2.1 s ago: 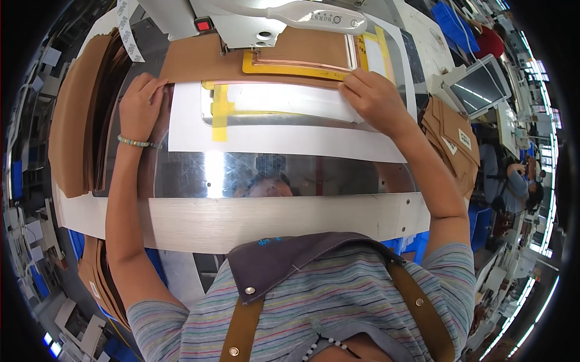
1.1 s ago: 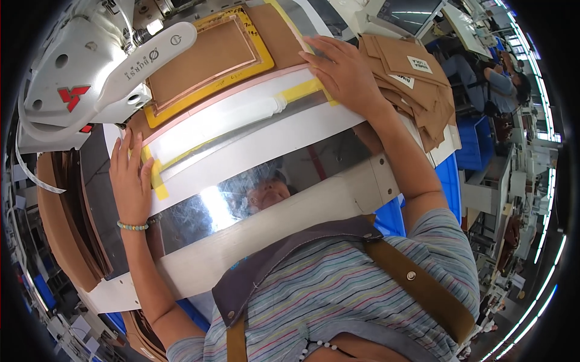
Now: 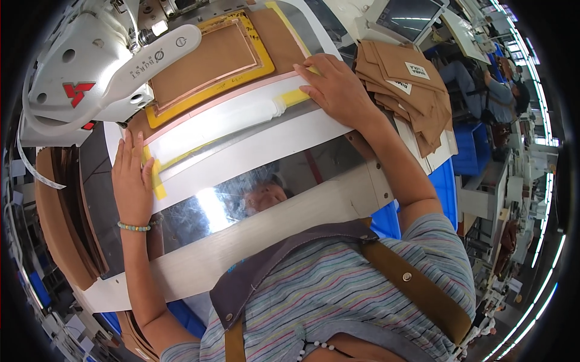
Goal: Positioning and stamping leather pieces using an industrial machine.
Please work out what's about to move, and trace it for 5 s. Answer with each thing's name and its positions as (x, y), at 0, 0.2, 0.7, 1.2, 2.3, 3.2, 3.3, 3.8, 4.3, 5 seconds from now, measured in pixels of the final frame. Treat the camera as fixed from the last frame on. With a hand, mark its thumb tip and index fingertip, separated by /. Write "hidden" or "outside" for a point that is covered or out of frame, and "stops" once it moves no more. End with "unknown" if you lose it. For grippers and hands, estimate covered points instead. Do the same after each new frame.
large brown leather panel: (208, 65) (202, 67) (187, 79) (284, 48) stops
small brown leather piece with white label: (408, 66) (408, 66) (408, 66) (408, 66) (407, 55) (193, 74) (193, 76) (206, 66) (207, 65) (205, 59)
left hand: (147, 158)/(140, 133) (147, 161)/(141, 138) (146, 158)/(137, 140) (146, 158)/(138, 140) (138, 161)/(132, 137) (152, 110)/(158, 88) (153, 110)/(159, 90) (127, 104)/(126, 92) (155, 99)/(161, 77) (152, 93)/(151, 83)
right hand: (304, 89)/(298, 67) (304, 87)/(299, 67) (308, 87)/(300, 67) (307, 88)/(301, 67) (415, 50)/(416, 50) (196, 72)/(187, 71) (193, 76)/(178, 75) (186, 100)/(164, 109) (186, 100)/(164, 111) (181, 98)/(167, 107)

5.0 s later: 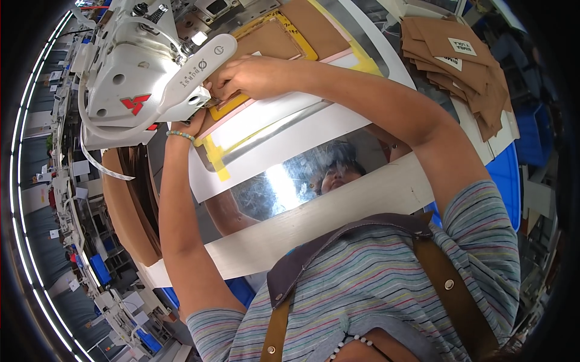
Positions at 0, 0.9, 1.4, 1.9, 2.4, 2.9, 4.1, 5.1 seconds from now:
small brown leather piece with white label: (256, 54) (258, 89) (269, 100) (270, 103) (269, 103) (260, 108) (206, 144) (181, 163)
left hand: (211, 90)/(208, 81) (193, 122)/(190, 115) (197, 153)/(199, 139) (230, 142)/(234, 122) (246, 134)/(247, 108) (241, 135)/(241, 111) (243, 131)/(239, 110) (234, 165)/(232, 139)
right hand: (238, 92)/(226, 102) (237, 85)/(219, 92) (245, 100)/(233, 106) (315, 75)/(299, 67) (319, 75)/(301, 65) (308, 77)/(292, 69) (259, 99)/(248, 96) (281, 102)/(270, 99)

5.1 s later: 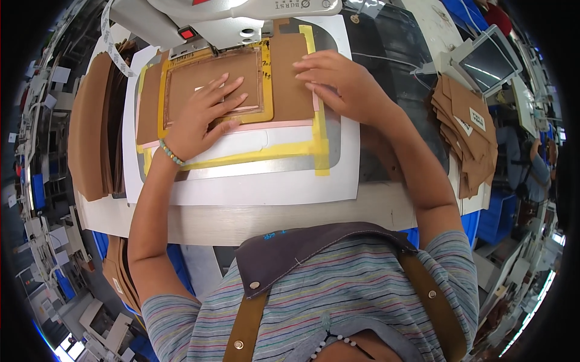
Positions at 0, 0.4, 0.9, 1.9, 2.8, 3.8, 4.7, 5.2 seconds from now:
large brown leather panel: (222, 86) (222, 86) (222, 86) (222, 86) (222, 86) (292, 51) (96, 163) (110, 262)
small brown leather piece with white label: (216, 88) (216, 88) (216, 88) (216, 88) (216, 88) (294, 43) (96, 153) (118, 265)
thin white plastic strip: (231, 144) (231, 144) hidden hidden hidden (274, 90) (265, 102) (262, 109)
left hand: (230, 123)/(242, 96) (234, 126)/(248, 95) (232, 119)/(248, 93) (233, 72)/(237, 55) (159, 81)/(155, 64) (220, 63)/(224, 61) (87, 117)/(81, 94) (113, 301)/(104, 301)
right hand: (314, 84)/(304, 76) (275, 126)/(259, 111) (265, 121)/(254, 97) (455, 360)/outside (346, 127)/(334, 110) (281, 94)/(280, 80) (299, 79)/(286, 74) (293, 83)/(286, 80)

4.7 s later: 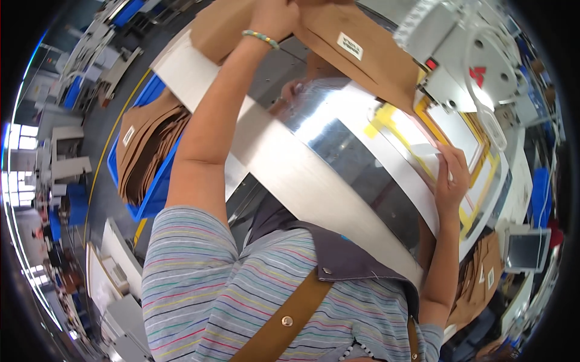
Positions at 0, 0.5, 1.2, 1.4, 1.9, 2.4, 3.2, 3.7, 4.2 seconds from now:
large brown leather panel: (353, 50) (142, 113) (141, 137) (137, 134) (139, 126) stops
small brown leather piece with white label: (352, 43) (144, 122) (132, 135) (132, 129) (126, 136) stops
thin white plastic strip: (426, 150) (418, 149) (411, 152) (416, 154) (425, 132) (431, 115) (429, 110) (468, 153) (463, 154)
left hand: (290, 2)/outside (108, 142)/(100, 134) (137, 132)/(127, 131) (126, 128)/(117, 132) (251, 36)/(259, 27) (392, 129)/(404, 110) (404, 137)/(411, 106) (399, 131)/(410, 104) unknown
right hand: (441, 156)/(439, 146) (435, 154)/(433, 148) (429, 156)/(427, 148) (433, 156)/(432, 149) (477, 130)/(479, 131) (435, 125)/(437, 131) (432, 121)/(433, 121) (467, 159)/(467, 159) (465, 166)/(463, 165)

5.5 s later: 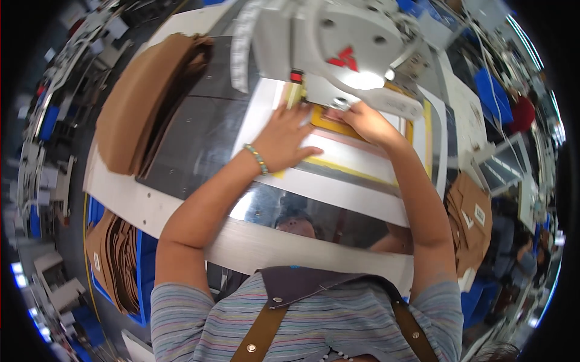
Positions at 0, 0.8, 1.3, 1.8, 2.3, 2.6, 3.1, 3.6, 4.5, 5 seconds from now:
large brown leather panel: (138, 100) (127, 98) (113, 78) (180, 129) (220, 132) (230, 127) (341, 117) (376, 119) (366, 121) (362, 117)
left hand: (318, 152)/(310, 122) (150, 108)/(153, 89) (97, 77)/(99, 76) (209, 148)/(225, 132) (175, 188)/(175, 179) (161, 177)/(167, 163) (257, 125)/(270, 114) (278, 140)/(291, 114) (284, 144)/(292, 114) (280, 144)/(285, 119)
right hand: (337, 114)/(332, 115) (374, 149)/(368, 145) (362, 150)/(356, 148) (345, 167)/(335, 158) (290, 147)/(286, 142) (293, 154)/(289, 152) (401, 169)/(401, 169) (407, 187)/(416, 164) (414, 184)/(419, 163) (412, 184)/(416, 163)

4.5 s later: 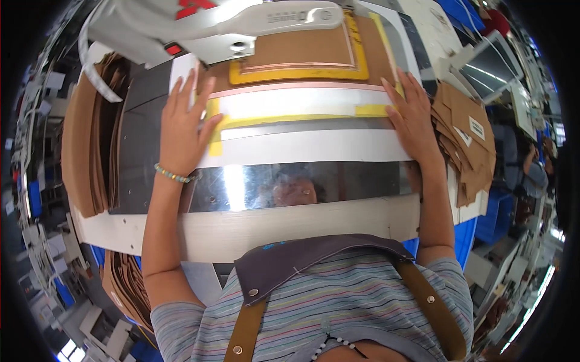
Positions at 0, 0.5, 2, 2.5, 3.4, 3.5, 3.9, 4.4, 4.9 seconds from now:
large brown leather panel: (295, 52) (289, 50) (329, 55) stops
small brown leather piece with white label: (469, 122) (469, 122) (413, 62) (289, 48) (278, 47) (291, 46) (294, 47) (298, 47) (281, 50)
left hand: (218, 114)/(212, 80) (215, 115)/(211, 88) (205, 100)/(210, 76) (235, 67)/(250, 49) (224, 67)/(232, 52) (231, 66)/(240, 49) (233, 68)/(248, 49) (189, 63)/(189, 53) (232, 58)/(246, 41)
right hand: (386, 106)/(385, 81) (384, 106)/(382, 81) (416, 59)/(413, 55) (292, 40)/(286, 38) (479, 147)/(479, 144) (491, 147)/(497, 152) (328, 76)/(313, 61) (262, 66)/(248, 60) (289, 49)/(283, 46)

